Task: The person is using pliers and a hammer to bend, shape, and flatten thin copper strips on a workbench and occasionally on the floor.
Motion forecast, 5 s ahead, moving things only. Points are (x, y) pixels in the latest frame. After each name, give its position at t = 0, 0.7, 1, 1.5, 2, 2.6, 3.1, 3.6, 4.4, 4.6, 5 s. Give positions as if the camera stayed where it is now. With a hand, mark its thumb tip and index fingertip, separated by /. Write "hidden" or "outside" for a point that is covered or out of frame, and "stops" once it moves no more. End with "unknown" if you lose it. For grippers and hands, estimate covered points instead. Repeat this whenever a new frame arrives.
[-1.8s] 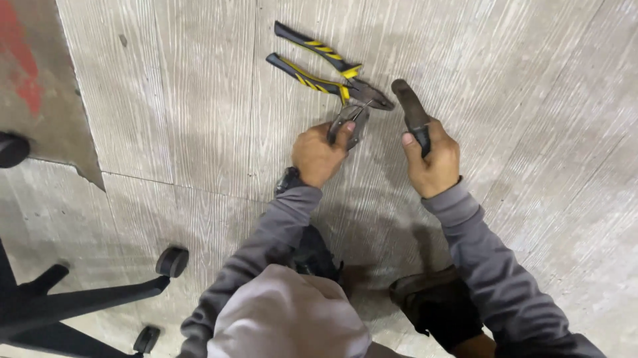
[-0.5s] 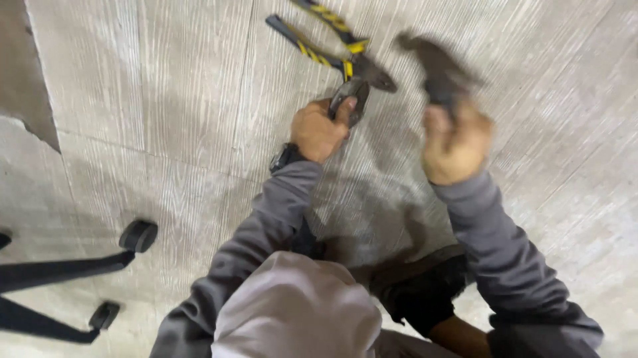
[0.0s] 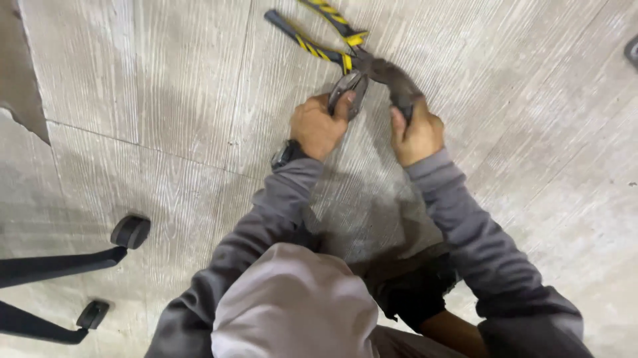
claw hammer with black grip: (401, 92) (410, 73) (399, 76) (514, 155) (395, 82) (388, 73) (532, 150) (430, 69) (498, 91) (433, 61) (448, 45)
metal locking pliers: (345, 99) (338, 101) (335, 97) (338, 106) (339, 106) (341, 86) (339, 92) (346, 98) (345, 84) (344, 83) (344, 78)
left hand: (347, 95)/(333, 110) (346, 93)/(330, 111) (344, 93)/(331, 106) (343, 97)/(331, 111) (350, 97)/(335, 113) (346, 88)/(334, 103) (345, 87)/(333, 105) (345, 83)/(333, 100) (348, 79)/(336, 94) (344, 74)/(334, 93) (349, 78)/(336, 99)
right hand: (405, 111)/(417, 107) (409, 96)/(427, 92) (400, 101)/(417, 100) (414, 118)/(439, 106) (402, 103)/(432, 91) (382, 100)/(407, 90) (414, 122)/(434, 119) (429, 97)/(427, 87) (436, 121)/(443, 111) (431, 102)/(451, 81) (434, 85)/(442, 78)

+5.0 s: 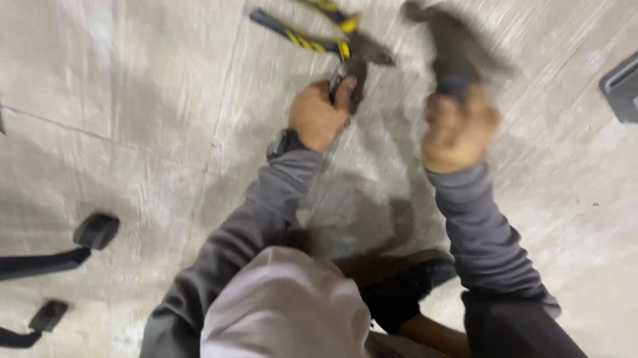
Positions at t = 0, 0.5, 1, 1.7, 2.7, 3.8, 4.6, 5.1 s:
claw hammer with black grip: (454, 68) (402, 73) (501, 58) (431, 85) (452, 59) (550, 180) (423, 4) (417, 27)
metal locking pliers: (346, 87) (351, 86) (348, 82) (352, 84) (350, 76) (351, 88) (346, 83) (349, 75)
left hand: (352, 89)/(336, 108) (351, 81)/(338, 100) (350, 83)/(337, 102) (354, 73)/(346, 92) (353, 72)/(337, 91) (355, 74)/(337, 92) (351, 73)/(344, 93) (353, 67)/(341, 88)
right hand: (437, 105)/(444, 98) (434, 131)/(429, 132) (457, 134)/(461, 108) (438, 108)/(429, 95) (419, 96)/(435, 88) (502, 135)/(493, 106) (414, 26)/(425, 21) (410, 51)/(422, 35)

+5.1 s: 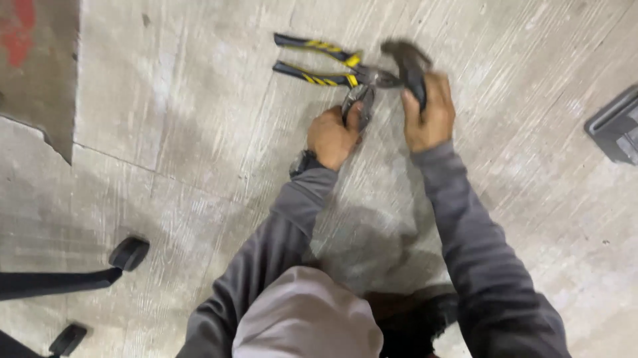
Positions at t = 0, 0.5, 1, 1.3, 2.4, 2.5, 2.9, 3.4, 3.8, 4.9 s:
claw hammer with black grip: (412, 73) (410, 108) (398, 111) (396, 107) (471, 62) (475, 105) (445, 118) (436, 119) (328, 40) hidden
metal locking pliers: (356, 111) (356, 118) (351, 126) (355, 114) (348, 101) (350, 130) (345, 189) (329, 219) (306, 167) hidden
yellow and black combination pliers: (338, 68) (338, 68) (338, 68) (338, 68) (338, 68) (338, 68) (338, 68) (338, 68) (318, 57) hidden
thin metal wire strip: hidden hidden hidden hidden hidden (367, 98) (384, 130) (352, 150) hidden hidden
left hand: (359, 105)/(349, 123) (353, 107)/(347, 126) (356, 110)/(345, 124) (357, 106)/(344, 119) (353, 105)/(340, 121) (353, 109)/(345, 125) (357, 153)/(364, 197) (336, 189)/(338, 239) (317, 180)/(313, 148) unknown
right hand: (406, 91)/(416, 78) (398, 122)/(411, 108) (401, 120)/(417, 113) (390, 123)/(399, 112) (444, 105)/(449, 107) (452, 116)/(455, 118) (432, 138)/(449, 138) (426, 138)/(444, 137) (331, 86)/(351, 43) unknown

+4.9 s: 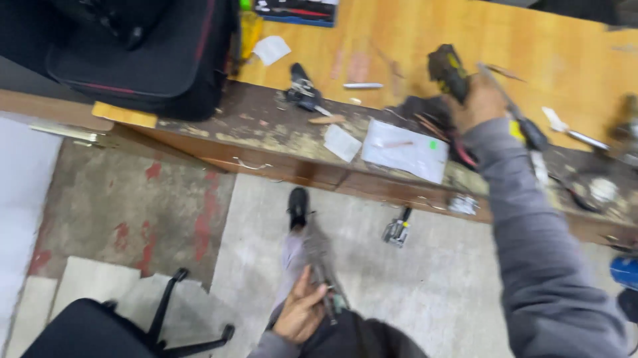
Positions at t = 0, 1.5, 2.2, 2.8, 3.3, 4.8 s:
claw hammer with black grip: (451, 75) (416, 78) stops
metal locking pliers: (320, 268) (362, 168) (364, 169) (370, 168) (366, 173) (258, 105)
yellow and black combination pliers: (459, 80) (445, 95) stops
thin metal wire strip: hidden (361, 115) (366, 109) (387, 116) (379, 120) (346, 135)
left hand: (322, 284)/(309, 260) (364, 175)/(359, 163) (376, 161)/(371, 168) (363, 178)/(360, 169) (369, 165)/(360, 178) (251, 113)/(240, 113)
right hand: (444, 94)/(470, 75) (362, 169)/(357, 174) (366, 172)/(363, 183) (360, 170)/(359, 173) (356, 178)/(357, 180) (353, 136)/(354, 133)

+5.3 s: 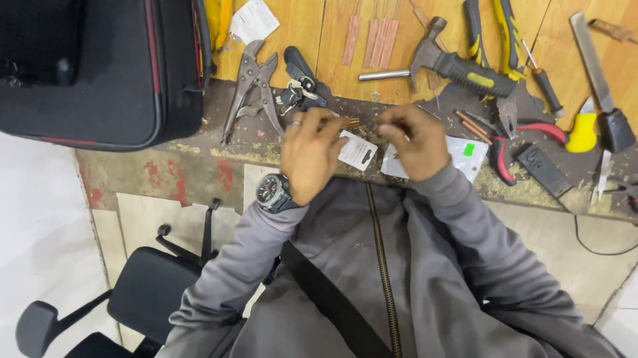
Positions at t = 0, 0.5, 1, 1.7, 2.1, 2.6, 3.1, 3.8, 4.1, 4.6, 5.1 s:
claw hammer with black grip: (457, 70) (457, 70) (457, 70) (457, 70) (457, 70) (443, 66) (453, 151) (390, 181) (372, 181) (361, 181) (359, 181)
thin metal wire strip: (379, 121) (397, 111) (393, 120) (386, 121) (361, 171) (292, 155) (319, 215) (352, 171) (356, 166) (352, 172) (352, 172)
left hand: (343, 139)/(345, 124) (343, 137)/(342, 122) (353, 134)/(353, 129) (361, 132)/(363, 118) (350, 158)/(363, 148) (292, 156)/(293, 156) (313, 230)/(314, 227) (352, 159)/(352, 160) (351, 167)/(351, 167) (348, 174)/(349, 173) (349, 174)/(349, 172)
right hand: (380, 128)/(380, 116) (401, 121)/(401, 97) (401, 120)/(405, 109) (400, 112)/(398, 109) (362, 157)/(358, 159) (419, 84)/(438, 67) (451, 179)/(465, 160) (386, 187)/(390, 187) (369, 186)/(371, 184) (359, 186)/(363, 181) (356, 185)/(361, 179)

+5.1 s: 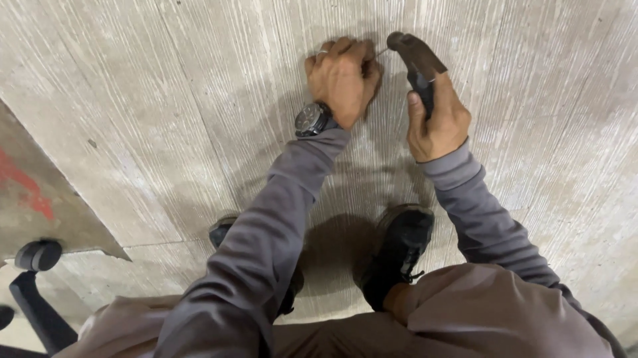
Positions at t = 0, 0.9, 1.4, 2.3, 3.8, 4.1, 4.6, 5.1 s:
claw hammer with black grip: (422, 76) (437, 66) (433, 75) (415, 78) (444, 77) (468, 87) (454, 84) (568, 152)
thin metal wire strip: (381, 52) (382, 56) (383, 54) (379, 56) (384, 53) (415, 73) hidden hidden
left hand: (370, 62)/(370, 57) (362, 63)/(362, 60) (362, 63)/(366, 62) (364, 57)/(370, 60) (359, 60)/(364, 60) (411, 71)/(411, 71) unknown
right hand: (415, 95)/(431, 63) (432, 86)/(448, 59) (427, 94)/(447, 66) (411, 96)/(428, 68) (440, 96)/(460, 71) (445, 93)/(454, 76) outside (537, 131)/(537, 91)

